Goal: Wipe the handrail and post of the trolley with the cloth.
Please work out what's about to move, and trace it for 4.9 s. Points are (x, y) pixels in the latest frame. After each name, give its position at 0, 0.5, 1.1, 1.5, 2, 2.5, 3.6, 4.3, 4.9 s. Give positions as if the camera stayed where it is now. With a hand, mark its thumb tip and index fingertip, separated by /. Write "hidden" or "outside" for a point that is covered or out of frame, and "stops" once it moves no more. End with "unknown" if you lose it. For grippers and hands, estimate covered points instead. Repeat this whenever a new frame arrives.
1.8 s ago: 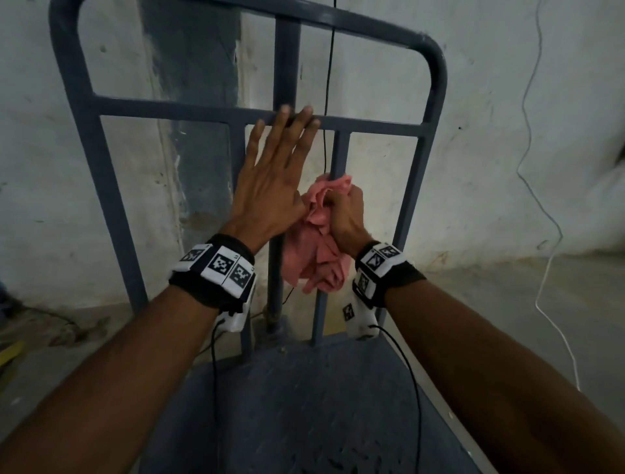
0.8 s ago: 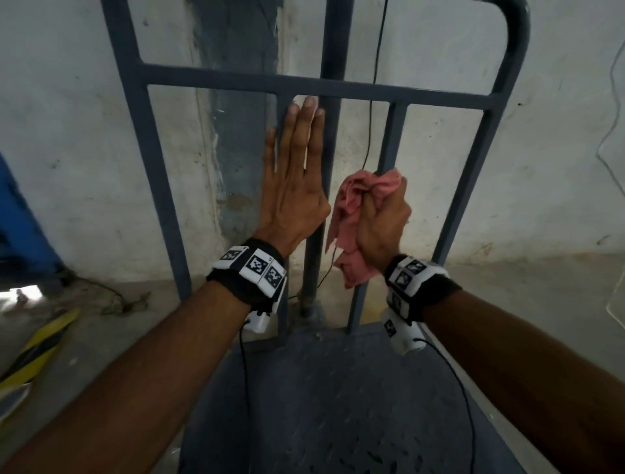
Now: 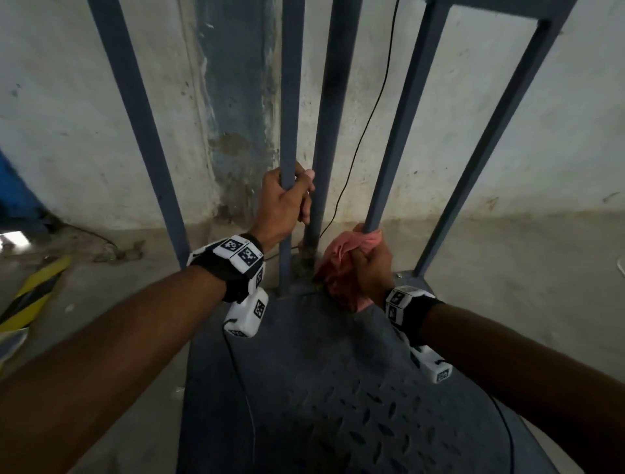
pink cloth: (344, 266) (369, 280) (413, 159) (508, 19) (510, 33) (497, 94) (471, 135) (461, 145) (456, 173)
left hand: (311, 169)/(311, 185) (307, 161)/(281, 141) (451, 43)/outside outside outside (465, 12)/outside (434, 69)/(432, 82) (433, 82)/(418, 91) (432, 78)/(420, 83)
right hand: (358, 244)/(360, 234) (364, 258)/(367, 255) (457, 120)/(436, 113) outside outside/(505, 4) (521, 56)/(570, 13) (534, 60)/(497, 89) (517, 89)/(522, 79) (497, 124)/(494, 123)

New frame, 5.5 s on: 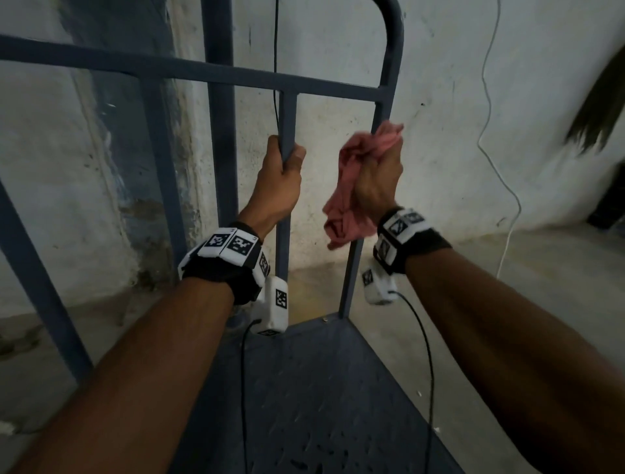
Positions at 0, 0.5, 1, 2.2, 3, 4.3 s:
pink cloth: (353, 186) (356, 159) (360, 203) (343, 270) (352, 248) (351, 234)
left hand: (298, 147)/(296, 150) (298, 146)/(297, 148) (298, 154)/(298, 156) (299, 211)/(278, 202) stops
right hand: (375, 149)/(378, 142) (385, 113)/(379, 109) (371, 170)/(367, 171) (358, 237)/(363, 244) (359, 232)/(356, 210) (361, 212)/(374, 197)

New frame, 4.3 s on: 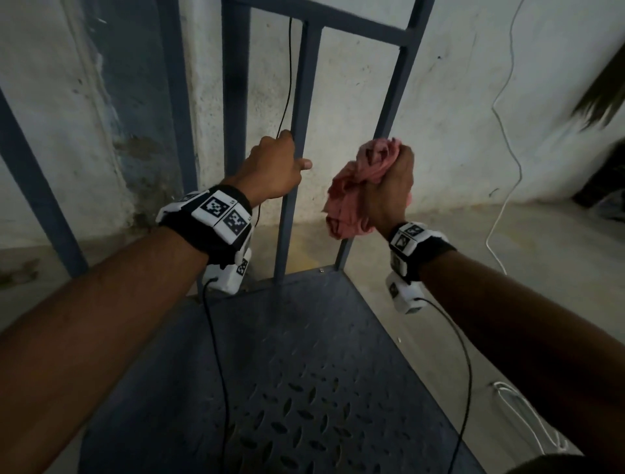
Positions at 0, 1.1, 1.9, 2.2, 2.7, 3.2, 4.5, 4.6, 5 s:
pink cloth: (357, 189) (347, 227) (359, 247) (340, 260) (331, 268) (329, 278) (341, 248) (346, 232) (362, 165)
left hand: (310, 161)/(290, 152) (308, 162)/(291, 142) (303, 165)/(290, 140) (303, 166)/(291, 142) (301, 167)/(290, 141) (298, 162)/(290, 137) (303, 163)/(291, 140) (302, 161)/(289, 143) (306, 166)/(293, 154)
right hand: (370, 167)/(384, 153) (363, 189)/(355, 194) (363, 248)/(367, 236) (349, 248)/(348, 231) (332, 252)/(337, 243) (323, 257)/(329, 252) (359, 209)/(359, 225) (377, 197)/(372, 206) (403, 115)/(387, 124)

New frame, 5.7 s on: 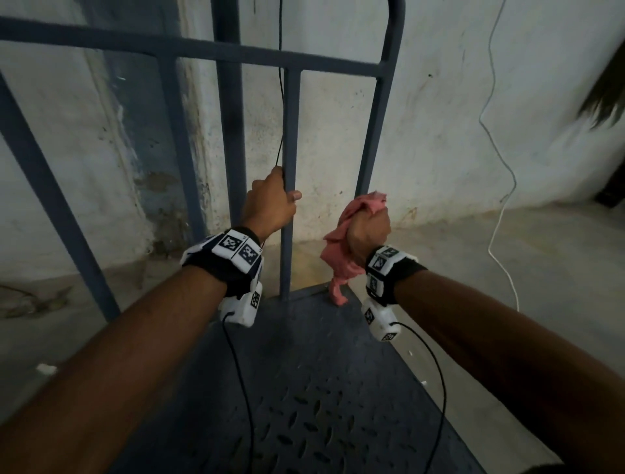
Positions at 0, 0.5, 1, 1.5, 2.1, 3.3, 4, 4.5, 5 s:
pink cloth: (346, 242) (228, 244) (158, 252) (165, 281) (155, 378) (175, 396) (153, 400) (150, 384) (152, 390)
left hand: (297, 192)/(289, 179) (235, 210)/(233, 178) (141, 221)/(136, 197) (162, 275)/(167, 239) (147, 356)/(155, 354) (139, 418)/(143, 392) (138, 431)/(128, 421) (117, 459)/(144, 390) (131, 409)/(123, 410)
right hand: (371, 201)/(357, 211) (251, 166)/(226, 165) (181, 209)/(188, 190) (178, 252)/(179, 244) (163, 330)/(164, 344) (187, 313)/(184, 315) (142, 361)/(126, 346) (130, 349)/(139, 326) (130, 343)/(142, 336)

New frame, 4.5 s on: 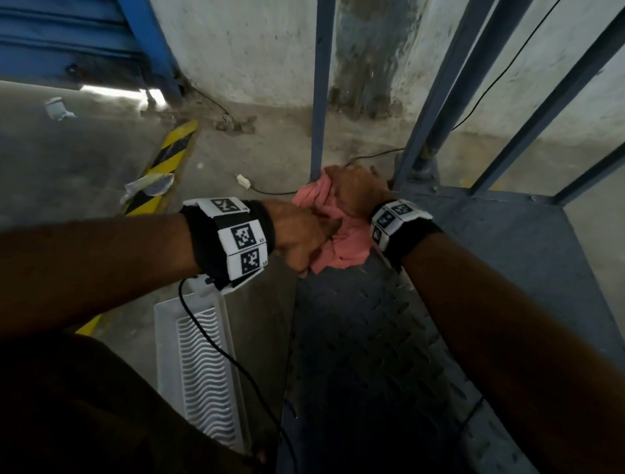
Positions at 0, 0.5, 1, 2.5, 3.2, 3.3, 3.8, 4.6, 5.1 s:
pink cloth: (334, 225) (334, 231) (330, 232) (321, 244) (336, 233) (334, 235) (328, 228) (328, 226) (329, 214)
left hand: (307, 270)/(326, 228) (322, 239)/(314, 236) (312, 251)/(309, 241) (312, 265)/(296, 244) (309, 279)/(333, 236) (308, 278)/(324, 241) (324, 278)/(323, 255) (318, 259)/(314, 250) (322, 244)/(316, 245)
right hand: (325, 187)/(329, 169) (323, 183)/(330, 180) (320, 194)/(331, 185) (314, 214)/(322, 192) (325, 193)/(327, 179) (327, 193)/(328, 181) (331, 195)/(330, 177) (352, 216)/(363, 191) (334, 192)/(354, 171)

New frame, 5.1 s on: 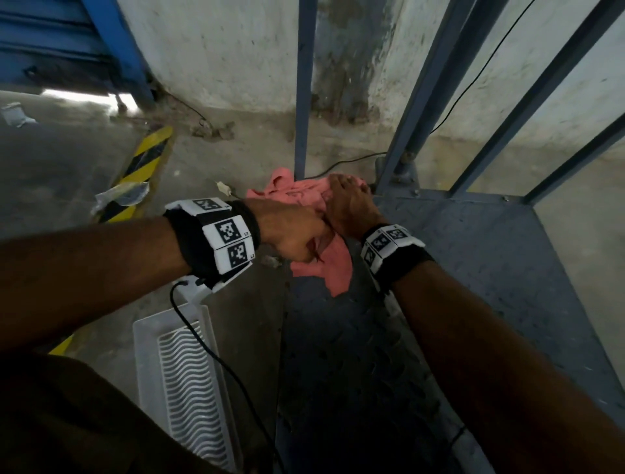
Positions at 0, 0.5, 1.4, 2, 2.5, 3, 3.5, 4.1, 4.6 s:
pink cloth: (314, 220) (320, 223) (321, 222) (324, 226) (319, 231) (326, 229) (335, 224) (333, 225) (372, 233)
left hand: (308, 251)/(303, 252) (320, 258)/(310, 253) (315, 257)/(316, 251) (330, 252)/(337, 248) (339, 221)/(329, 225) (334, 235)/(313, 238) (334, 244)/(322, 237) (335, 237)/(340, 220) (380, 247)/(380, 232)
right hand: (319, 198)/(336, 176) (325, 204)/(338, 188) (344, 205)/(346, 187) (327, 198)/(332, 182) (332, 205)/(337, 203) (333, 205)/(334, 189) (337, 207)/(350, 177) (340, 208)/(347, 187) (391, 222)/(402, 192)

